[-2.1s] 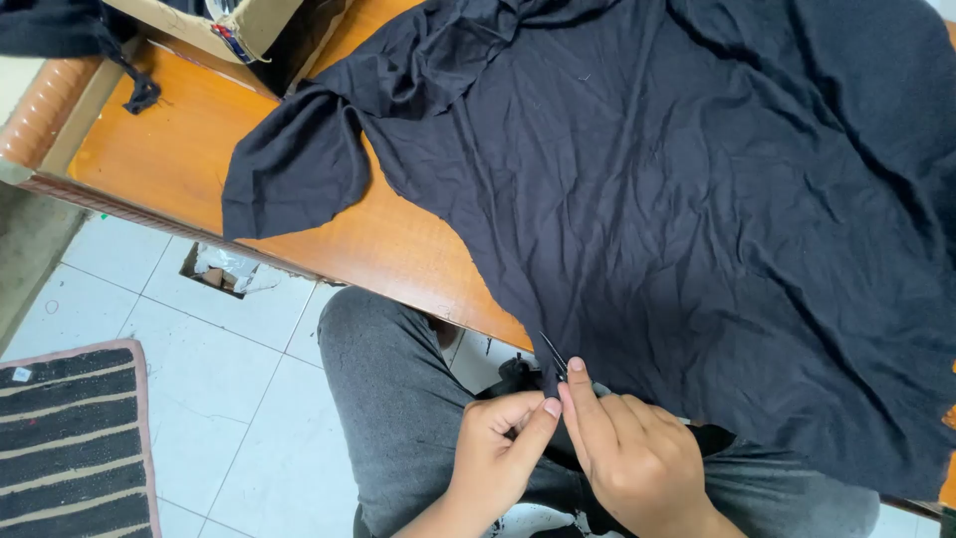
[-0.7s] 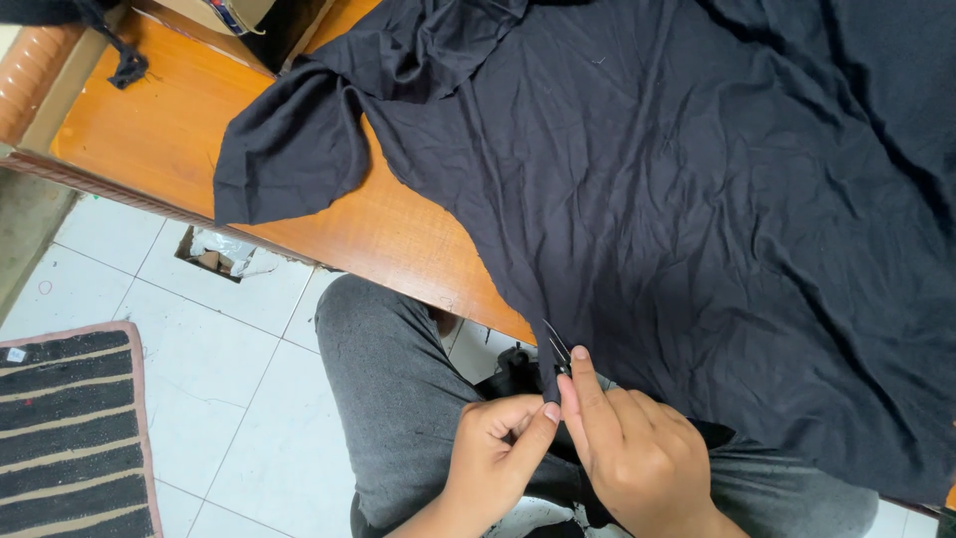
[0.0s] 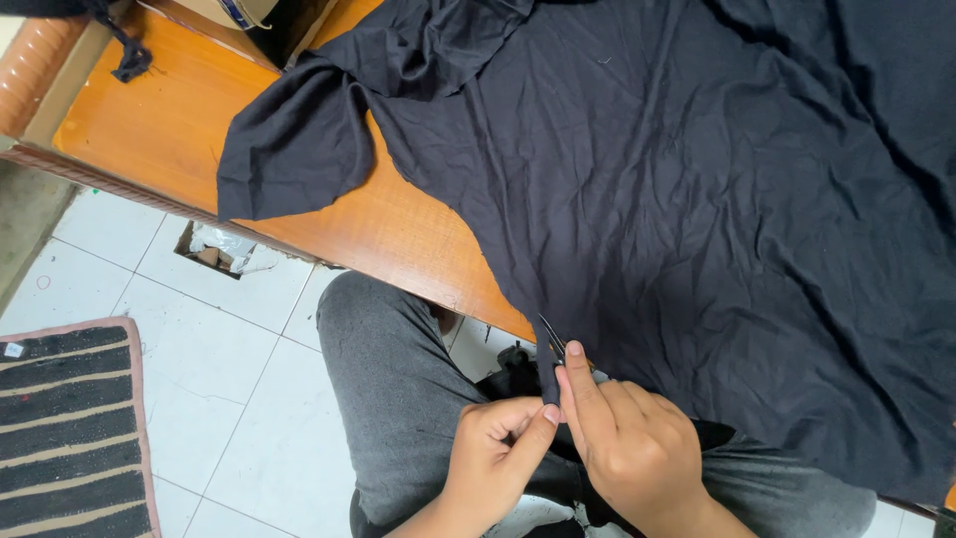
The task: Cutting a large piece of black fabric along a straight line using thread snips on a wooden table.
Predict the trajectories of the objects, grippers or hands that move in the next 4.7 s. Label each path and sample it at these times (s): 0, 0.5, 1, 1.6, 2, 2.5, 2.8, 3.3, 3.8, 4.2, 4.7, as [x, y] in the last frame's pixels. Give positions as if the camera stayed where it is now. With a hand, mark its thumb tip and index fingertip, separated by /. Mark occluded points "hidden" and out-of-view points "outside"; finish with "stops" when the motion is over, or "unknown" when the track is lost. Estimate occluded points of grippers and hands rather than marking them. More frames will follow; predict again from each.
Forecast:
large black fabric: [678, 191] [679, 188] [679, 190] [680, 188] [676, 189] [681, 189] [683, 190] [682, 168] [703, 139] [756, 173] [746, 146]
black thread snips: [556, 344] [549, 336] [545, 327] [543, 327] [541, 326] [540, 326] [538, 327] [822, 272] [923, 275] [782, 311] [642, 355]
left hand: [556, 409]/[516, 452] [550, 414]/[563, 437] [551, 418]/[558, 451] [548, 418]/[548, 457] [548, 419]/[559, 444] [544, 418]/[545, 453] [452, 302]/[452, 272] [454, 209]/[440, 130] [467, 226]/[432, 140] [611, 318]/[573, 309] [588, 339]/[583, 348]
right hand: [560, 375]/[574, 347] [556, 370]/[567, 340] [552, 358]/[563, 331] [551, 354]/[561, 332] [551, 353]/[559, 334] [550, 353]/[559, 335] [550, 355]/[555, 334] [836, 284]/[834, 257] [930, 281]/[931, 269] [782, 314]/[780, 323] [647, 368]/[635, 347]

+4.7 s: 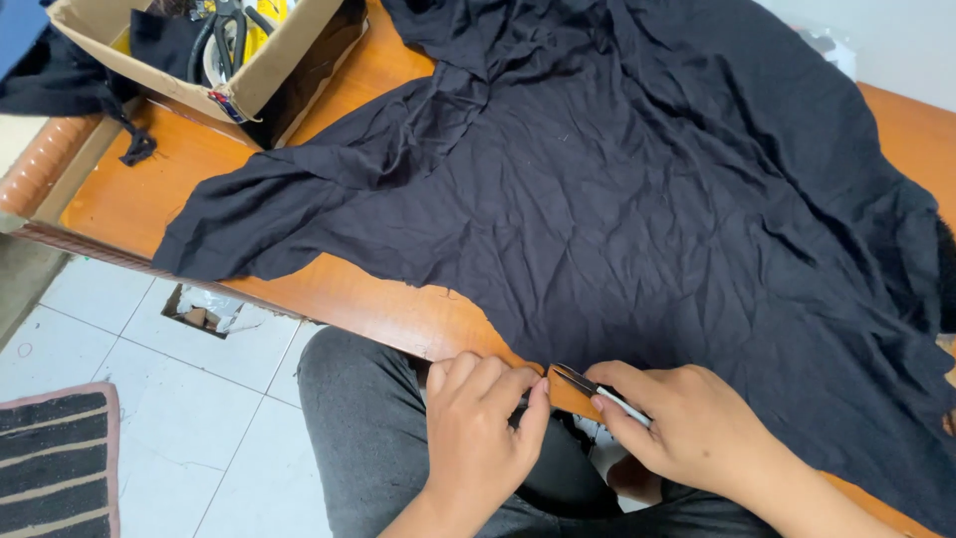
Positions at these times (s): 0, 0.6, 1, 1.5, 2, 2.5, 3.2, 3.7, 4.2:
large black fabric: [635, 212] [628, 231] [617, 229] stops
black thread snips: [597, 392] [559, 374] [553, 378] [552, 376] [553, 376] [557, 379] [555, 381] [551, 380] [548, 377]
left hand: [542, 378]/[538, 387] [545, 398]/[550, 408] [550, 400]/[552, 414] [545, 402]/[549, 420] [546, 402]/[545, 421] [545, 402]/[546, 422] [544, 403]/[544, 425] [544, 404]/[540, 434] [544, 406]/[541, 433]
right hand: [602, 403]/[592, 385] [577, 396]/[572, 374] [573, 400]/[567, 376] [574, 397]/[566, 375] [574, 399]/[567, 374] [575, 404]/[571, 378] [576, 405]/[568, 380] [571, 405]/[564, 379] [563, 406]/[561, 377]

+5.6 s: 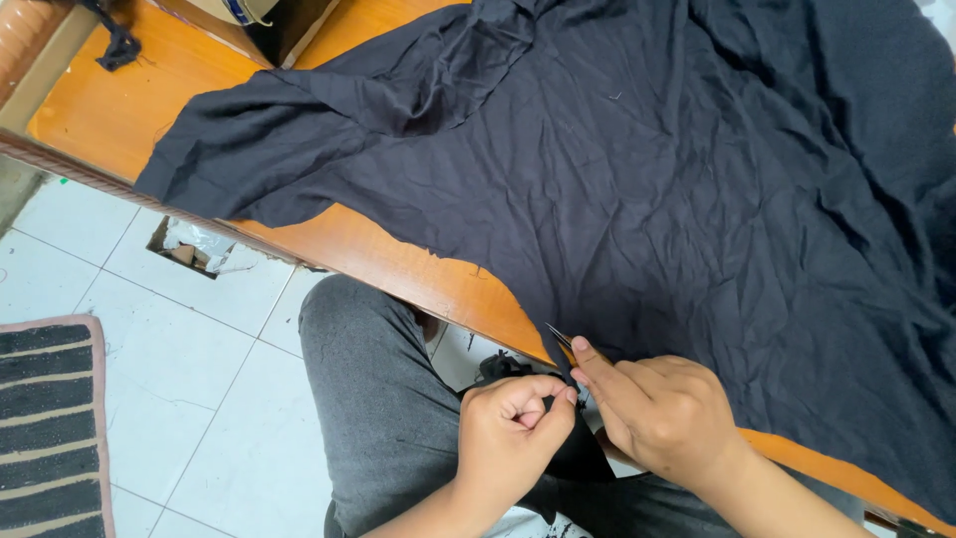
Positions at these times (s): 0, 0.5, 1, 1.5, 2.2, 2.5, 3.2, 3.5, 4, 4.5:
large black fabric: [666, 191] [669, 195] [668, 195] [668, 195] [673, 194] [673, 194] [656, 183] [692, 169] [682, 194] [699, 166]
black thread snips: [566, 342] [559, 338] [553, 333] [546, 328] [536, 358] [782, 333] outside outside [838, 415] [850, 384]
narrow black fabric strip: hidden hidden hidden [554, 360] [556, 402] [501, 394] stops
left hand: [567, 390]/[558, 419] [566, 397]/[563, 423] [563, 400]/[557, 424] [560, 405]/[558, 421] [547, 456]/[536, 468] [443, 377]/[429, 335] [447, 241]/[435, 154] [447, 242]/[428, 149] [388, 182]/[379, 90] [388, 147]/[372, 69]
right hand: [593, 371]/[580, 345] [581, 364]/[574, 339] [574, 360]/[566, 334] [571, 355]/[562, 330] [561, 373]/[552, 353] [807, 329]/[802, 305] outside outside [854, 424]/[852, 396] [865, 394]/[872, 364]

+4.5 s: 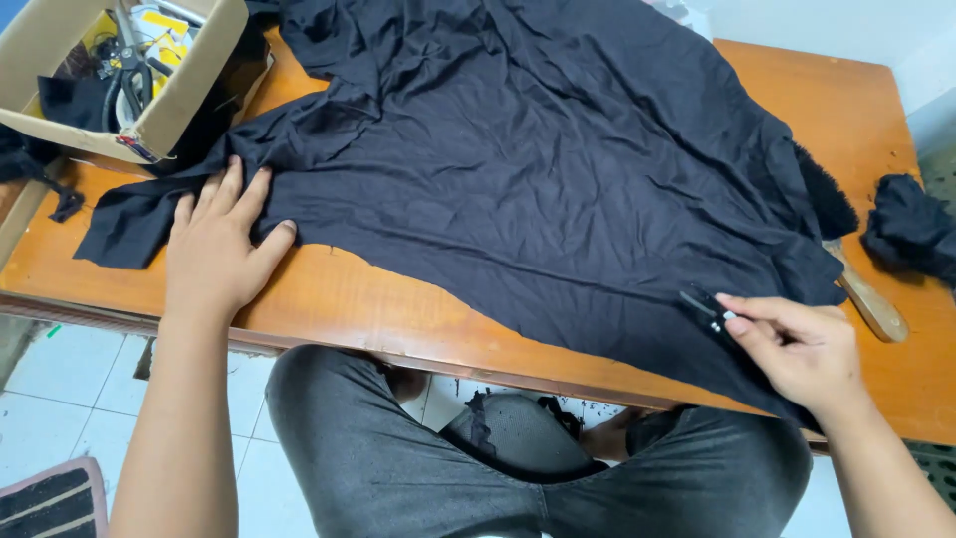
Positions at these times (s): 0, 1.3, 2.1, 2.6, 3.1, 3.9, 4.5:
large black fabric: [538, 176] [556, 194] [517, 197] [520, 195] [516, 197] stops
black thread snips: [717, 317] [678, 315] [474, 331] [451, 327] [445, 328] stops
left hand: [289, 224]/[266, 170] [430, 369]/[419, 331] [405, 325]/[407, 333] [407, 321]/[410, 327] [404, 322]/[406, 331] stops
right hand: [731, 321]/[726, 296] [693, 323]/[685, 295] [493, 342]/[481, 325] [474, 337]/[458, 323] [472, 338]/[451, 323] stops

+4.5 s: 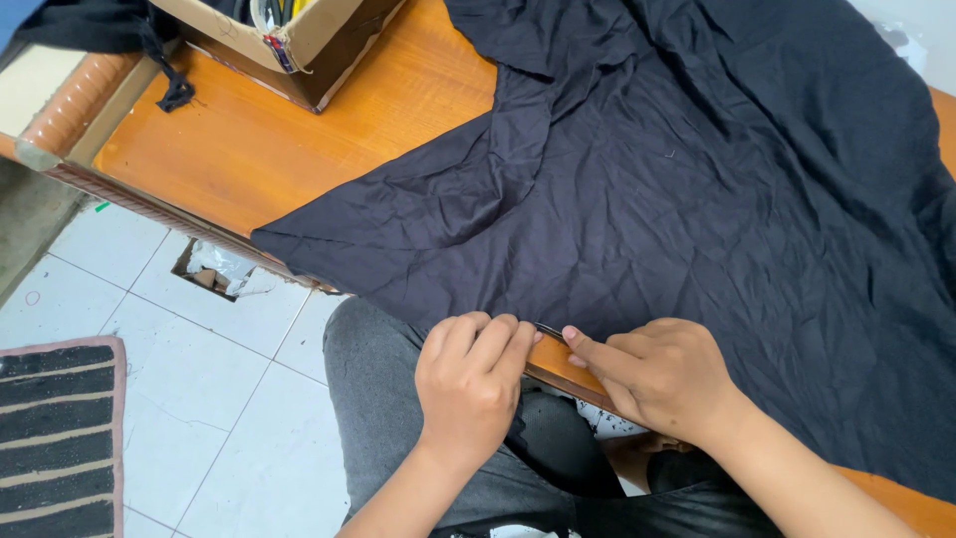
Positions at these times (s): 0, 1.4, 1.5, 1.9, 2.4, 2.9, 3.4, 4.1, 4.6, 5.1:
large black fabric: [696, 223] [709, 221] [707, 220] [694, 217] [683, 218] stops
black thread snips: [554, 333] [582, 353] [575, 353] [550, 341] stops
left hand: [528, 321]/[525, 334] [541, 334]/[538, 339] [541, 339]/[535, 338] [541, 349]/[537, 349] stops
right hand: [583, 350]/[565, 332] [615, 366]/[593, 353] [611, 367]/[587, 356] [583, 355]/[564, 342] [564, 362]/[551, 340] [582, 356]/[560, 343] [586, 356]/[562, 344] [588, 355]/[565, 346] [570, 357]/[556, 342] [571, 358]/[558, 340]

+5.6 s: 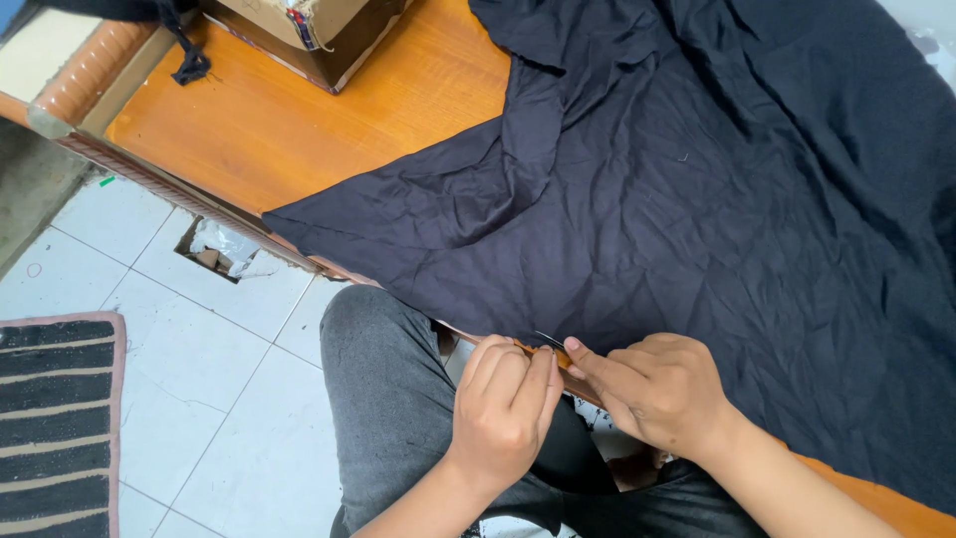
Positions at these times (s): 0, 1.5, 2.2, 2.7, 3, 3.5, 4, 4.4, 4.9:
large black fabric: [705, 227] [687, 225] [678, 224] [676, 231] [674, 235] [664, 235] stops
black thread snips: [557, 345] [539, 335] [524, 326] [515, 327] [509, 328] [494, 323] stops
left hand: [552, 353]/[547, 358] [543, 362]/[539, 368] [537, 369]/[534, 367] [531, 378]/[526, 382] [526, 384]/[523, 390] [516, 386]/[513, 392] [516, 385]/[511, 393] [511, 389]/[508, 394] [508, 390]/[503, 398]
right hand: [584, 361]/[571, 345] [562, 354]/[549, 336] [542, 345]/[535, 326] [539, 342]/[525, 327] [535, 342]/[517, 327] [522, 336]/[504, 321] stops

